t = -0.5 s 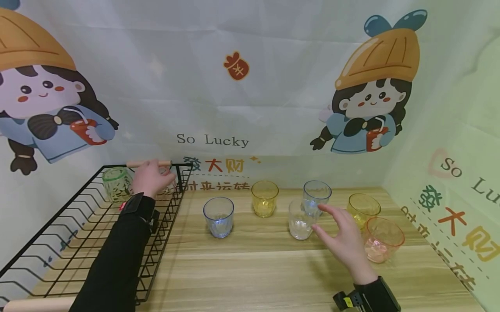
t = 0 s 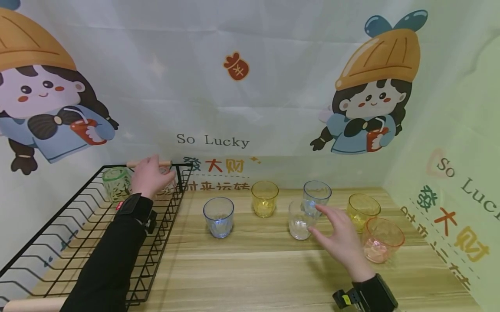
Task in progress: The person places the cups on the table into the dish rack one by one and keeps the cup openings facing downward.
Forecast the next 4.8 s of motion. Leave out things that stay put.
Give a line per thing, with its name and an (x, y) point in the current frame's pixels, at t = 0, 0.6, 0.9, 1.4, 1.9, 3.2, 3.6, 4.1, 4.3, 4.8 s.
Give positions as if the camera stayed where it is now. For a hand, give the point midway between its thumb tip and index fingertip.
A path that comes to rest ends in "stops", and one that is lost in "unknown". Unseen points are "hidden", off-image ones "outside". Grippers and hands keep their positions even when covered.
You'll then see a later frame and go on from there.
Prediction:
left hand: (167, 162) (167, 158) (168, 159) (171, 158) (175, 160) (191, 173) (198, 177) (203, 180) (205, 180) (210, 180)
right hand: (303, 213) (298, 213) (297, 214) (294, 215) (293, 213) (289, 217) (288, 220) (289, 218) (290, 217) (293, 215)

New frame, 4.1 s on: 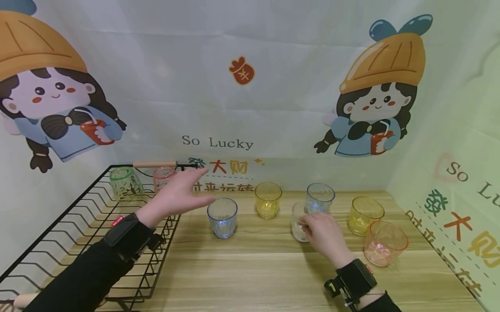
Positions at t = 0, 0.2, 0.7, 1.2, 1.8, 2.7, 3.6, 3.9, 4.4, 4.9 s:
clear colorless glass cup: (303, 222) (303, 222) (305, 218) (301, 212) (296, 200) (284, 186) (274, 185) (272, 185) (269, 186) (268, 186)
left hand: (208, 181) (209, 181) (215, 181) (219, 181) (224, 182) (233, 182) (240, 185) (245, 188) (248, 187) (248, 184)
right hand: (292, 220) (293, 219) (296, 217) (293, 213) (292, 206) (287, 195) (281, 197) (279, 198) (276, 201) (277, 202)

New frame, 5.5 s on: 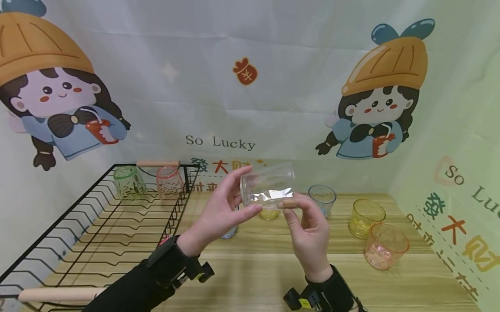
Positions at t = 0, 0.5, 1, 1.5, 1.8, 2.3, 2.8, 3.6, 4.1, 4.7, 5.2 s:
clear colorless glass cup: (267, 186) (266, 186) (260, 187) (250, 187) (244, 187) (233, 188) (220, 186) (200, 181) (185, 177) (172, 176) (163, 179)
left hand: (250, 186) (249, 185) (242, 184) (232, 184) (226, 184) (217, 182) (207, 180) (187, 175) (174, 169) (162, 165) (156, 166)
right hand: (275, 202) (275, 201) (284, 198) (296, 199) (301, 200) (310, 203) (314, 206) (330, 209) (343, 212) (347, 216) (348, 221)

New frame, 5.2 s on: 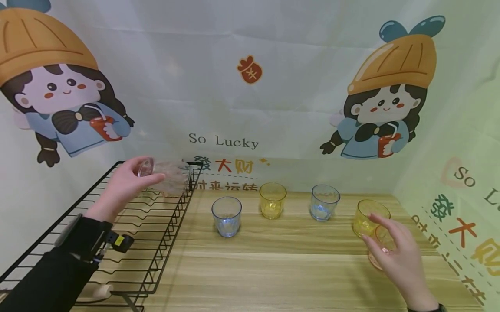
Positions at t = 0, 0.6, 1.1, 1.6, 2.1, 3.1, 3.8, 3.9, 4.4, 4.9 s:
clear colorless glass cup: (166, 177) (156, 182) (146, 188) (137, 192) (127, 196) (118, 198) (117, 199) stops
left hand: (159, 164) (152, 170) (146, 176) (137, 181) (128, 189) (120, 190) (119, 191) (119, 191) (120, 190) (125, 185)
right hand: (353, 222) (358, 225) (361, 227) (363, 230) (366, 231) (368, 230) (369, 230) (369, 230) (366, 233) (364, 238)

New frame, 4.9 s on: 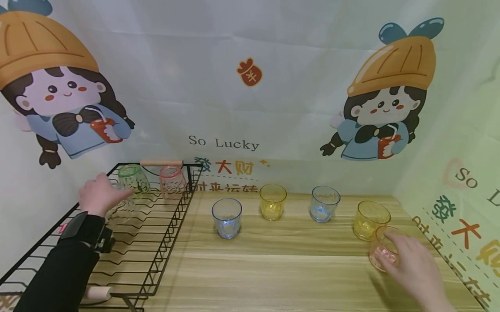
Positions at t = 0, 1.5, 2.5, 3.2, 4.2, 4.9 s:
orange-pink glass cup: (388, 249) (389, 249) (389, 249) (382, 249) (354, 234) (335, 222)
left hand: (125, 187) (139, 173) (159, 172) (170, 175) (192, 179) (206, 182)
right hand: (364, 238) (366, 245) (367, 250) (359, 250) (336, 239) (319, 229)

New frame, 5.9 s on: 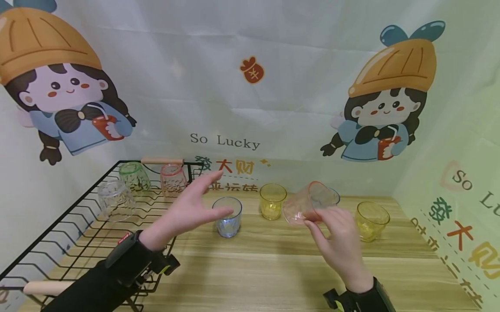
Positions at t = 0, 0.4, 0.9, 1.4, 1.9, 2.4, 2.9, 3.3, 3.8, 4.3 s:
orange-pink glass cup: (307, 204) (300, 199) (290, 197) (280, 198) (273, 201) (270, 201) (269, 202) (270, 202) (263, 197) (257, 197)
left hand: (223, 187) (227, 188) (233, 192) (243, 197) (248, 201) (250, 200) (251, 199) (250, 198) (243, 193) (237, 192)
right hand: (294, 214) (290, 210) (283, 209) (275, 213) (270, 215) (270, 216) (270, 216) (271, 217) (272, 208) (281, 208)

